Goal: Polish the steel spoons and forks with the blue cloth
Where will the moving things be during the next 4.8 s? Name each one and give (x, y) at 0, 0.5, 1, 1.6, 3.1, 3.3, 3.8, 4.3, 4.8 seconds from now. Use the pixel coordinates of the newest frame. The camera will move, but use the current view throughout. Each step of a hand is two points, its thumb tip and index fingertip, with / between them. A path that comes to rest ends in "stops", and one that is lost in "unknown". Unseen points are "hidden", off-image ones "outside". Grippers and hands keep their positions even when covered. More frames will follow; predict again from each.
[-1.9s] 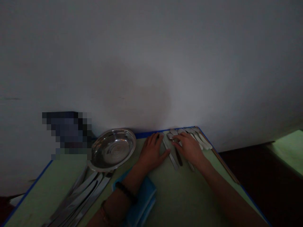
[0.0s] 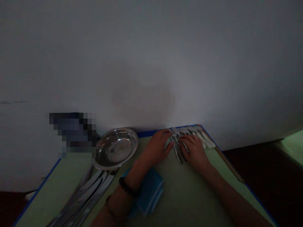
blue cloth: (149, 190) (142, 191) (141, 190) (136, 192) (147, 183) (172, 174) (179, 157) (178, 126) (164, 184)
steel spoon: hidden hidden hidden hidden (106, 160) (108, 156) (127, 160) (130, 167) (135, 171)
steel spoon: (175, 148) (169, 155) stops
left hand: (173, 145)/(172, 135) (80, 181)/(75, 182) unknown
right hand: (181, 144)/(178, 142) (144, 184)/(147, 175) (141, 186)/(146, 176) (129, 168)/(140, 172) (158, 187)/(153, 184) (176, 159)/(177, 162) (177, 137)/(187, 141) (200, 117)/(194, 129) (155, 172)/(158, 150)

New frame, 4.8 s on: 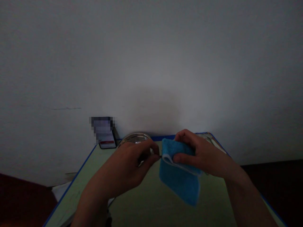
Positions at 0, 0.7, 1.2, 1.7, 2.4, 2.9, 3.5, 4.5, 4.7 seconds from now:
blue cloth: (180, 172) (166, 172) (170, 159) (175, 139) (165, 142) (166, 143) (171, 157) (163, 185) (165, 176)
steel spoon: (159, 156) (161, 148) (159, 149) (159, 137) (153, 143) (156, 147) (158, 148) hidden hidden
left hand: (157, 156)/(158, 156) (158, 151)/(150, 157) (162, 155)/(153, 155) (154, 144)/(154, 141) (153, 144)/(151, 149) (155, 151)/(153, 153) (159, 148)/(157, 153) (159, 147)/(146, 161) (159, 143)/(148, 158)
right hand: (174, 157)/(175, 144) (180, 133)/(171, 144) (178, 132)/(176, 143) (188, 122)/(182, 134) (169, 142)/(162, 124) (169, 139)/(168, 142) (171, 144)/(171, 146) (165, 176)/(163, 177) (163, 167)/(163, 168)

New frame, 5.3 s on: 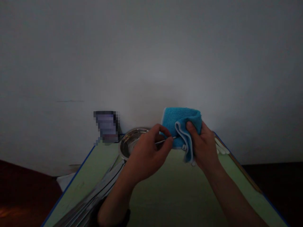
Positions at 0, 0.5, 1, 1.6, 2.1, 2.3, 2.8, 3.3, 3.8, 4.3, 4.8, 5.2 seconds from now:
blue cloth: (182, 129) (176, 143) (187, 160) (182, 156) (188, 134) (193, 134) (190, 164) (183, 177) (180, 180) (182, 181) (178, 178) (189, 169)
steel spoon: (165, 140) (162, 145) (165, 152) (168, 147) (167, 138) (166, 140) (164, 147) (168, 158) (165, 157) (161, 157) (157, 157) (159, 159)
left hand: (173, 138)/(171, 138) (162, 139)/(157, 147) (162, 153)/(159, 150) (168, 149)/(165, 148) (158, 152)/(166, 142) (149, 150)/(157, 140) (151, 147)/(152, 143) (168, 162)/(168, 163) (169, 163)/(161, 170) (169, 159)/(163, 172) (140, 150)/(133, 166) (152, 159)/(147, 171)
right hand: (189, 123)/(185, 123) (177, 139)/(174, 136) (188, 159)/(175, 148) (178, 150)/(177, 147) (192, 126)/(189, 127) (197, 125)/(194, 126) (188, 156)/(186, 155) (175, 167)/(178, 167) (170, 168)/(176, 167) (171, 169)/(172, 167) (176, 171)/(175, 167) (180, 159)/(182, 157)

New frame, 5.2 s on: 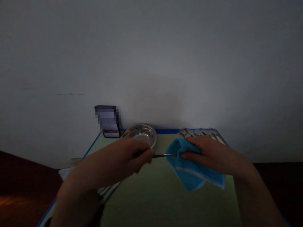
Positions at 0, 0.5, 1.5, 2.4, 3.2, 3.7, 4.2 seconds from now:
blue cloth: (192, 166) (177, 135) (179, 156) (176, 160) (175, 165) (179, 157) (182, 165)
steel spoon: (161, 155) (161, 151) (160, 144) (159, 147) (157, 148) (161, 148) (165, 149)
left hand: (155, 155)/(149, 167) (169, 136)/(165, 145) (157, 146)/(151, 152) (157, 149)/(151, 155) (156, 149)/(149, 156) (167, 143)/(152, 154) (166, 148)/(159, 153)
right hand: (183, 156)/(184, 153) (182, 123)/(180, 129) (178, 153)/(177, 140) (170, 142)/(175, 148) (168, 143)/(170, 148) (176, 141)/(173, 139) (179, 158)/(168, 148)

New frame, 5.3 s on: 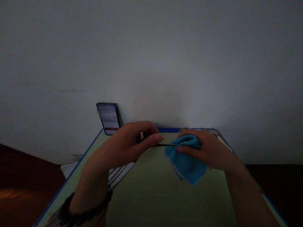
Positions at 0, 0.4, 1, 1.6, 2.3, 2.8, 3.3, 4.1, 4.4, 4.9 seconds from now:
blue cloth: (186, 160) (187, 160) (182, 147) (181, 155) (202, 145) (204, 140) (193, 166) (187, 151) (204, 174) (181, 144)
steel spoon: (165, 145) (166, 146) (159, 140) (163, 127) (183, 136) (182, 141) (178, 153) (178, 150) (178, 149) (170, 143)
left hand: (161, 138)/(158, 142) (162, 148)/(157, 151) (168, 144)/(157, 150) (158, 127)/(148, 143) (181, 144)/(174, 152) (179, 148)/(175, 151) (177, 157)/(165, 167) (167, 141)/(162, 154) (175, 147)/(163, 155) (170, 135)/(162, 144)
right hand: (178, 149)/(177, 144) (179, 148)/(178, 143) (180, 140)/(178, 134) (177, 128)/(179, 139) (202, 131)/(194, 123) (205, 139)/(190, 128) (191, 153)/(188, 159) (186, 137)/(177, 129) (191, 156)/(183, 150) (184, 132)/(180, 131)

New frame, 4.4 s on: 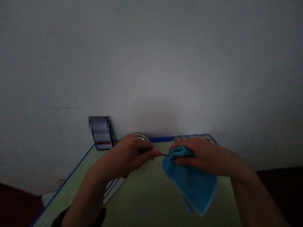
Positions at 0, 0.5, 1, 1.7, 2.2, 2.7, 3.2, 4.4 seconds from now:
blue cloth: (190, 178) (167, 150) (167, 149) (174, 175) (160, 146) (162, 146) (163, 175) (164, 168)
steel spoon: (164, 154) (156, 149) (149, 145) (150, 160) (144, 141) (152, 140) hidden hidden
left hand: (160, 153)/(150, 163) (155, 141)/(149, 152) (147, 149)/(146, 160) (145, 159)/(141, 173) (141, 141)/(134, 157) (153, 144)/(145, 161) (159, 144)/(152, 151) (159, 137)/(154, 144)
right hand: (176, 161)/(170, 156) (168, 137)/(166, 137) (165, 132)/(169, 134) (164, 161)/(162, 162) (166, 129)/(165, 137) (165, 130)/(164, 134) (150, 153)/(153, 157) (155, 151)/(161, 159)

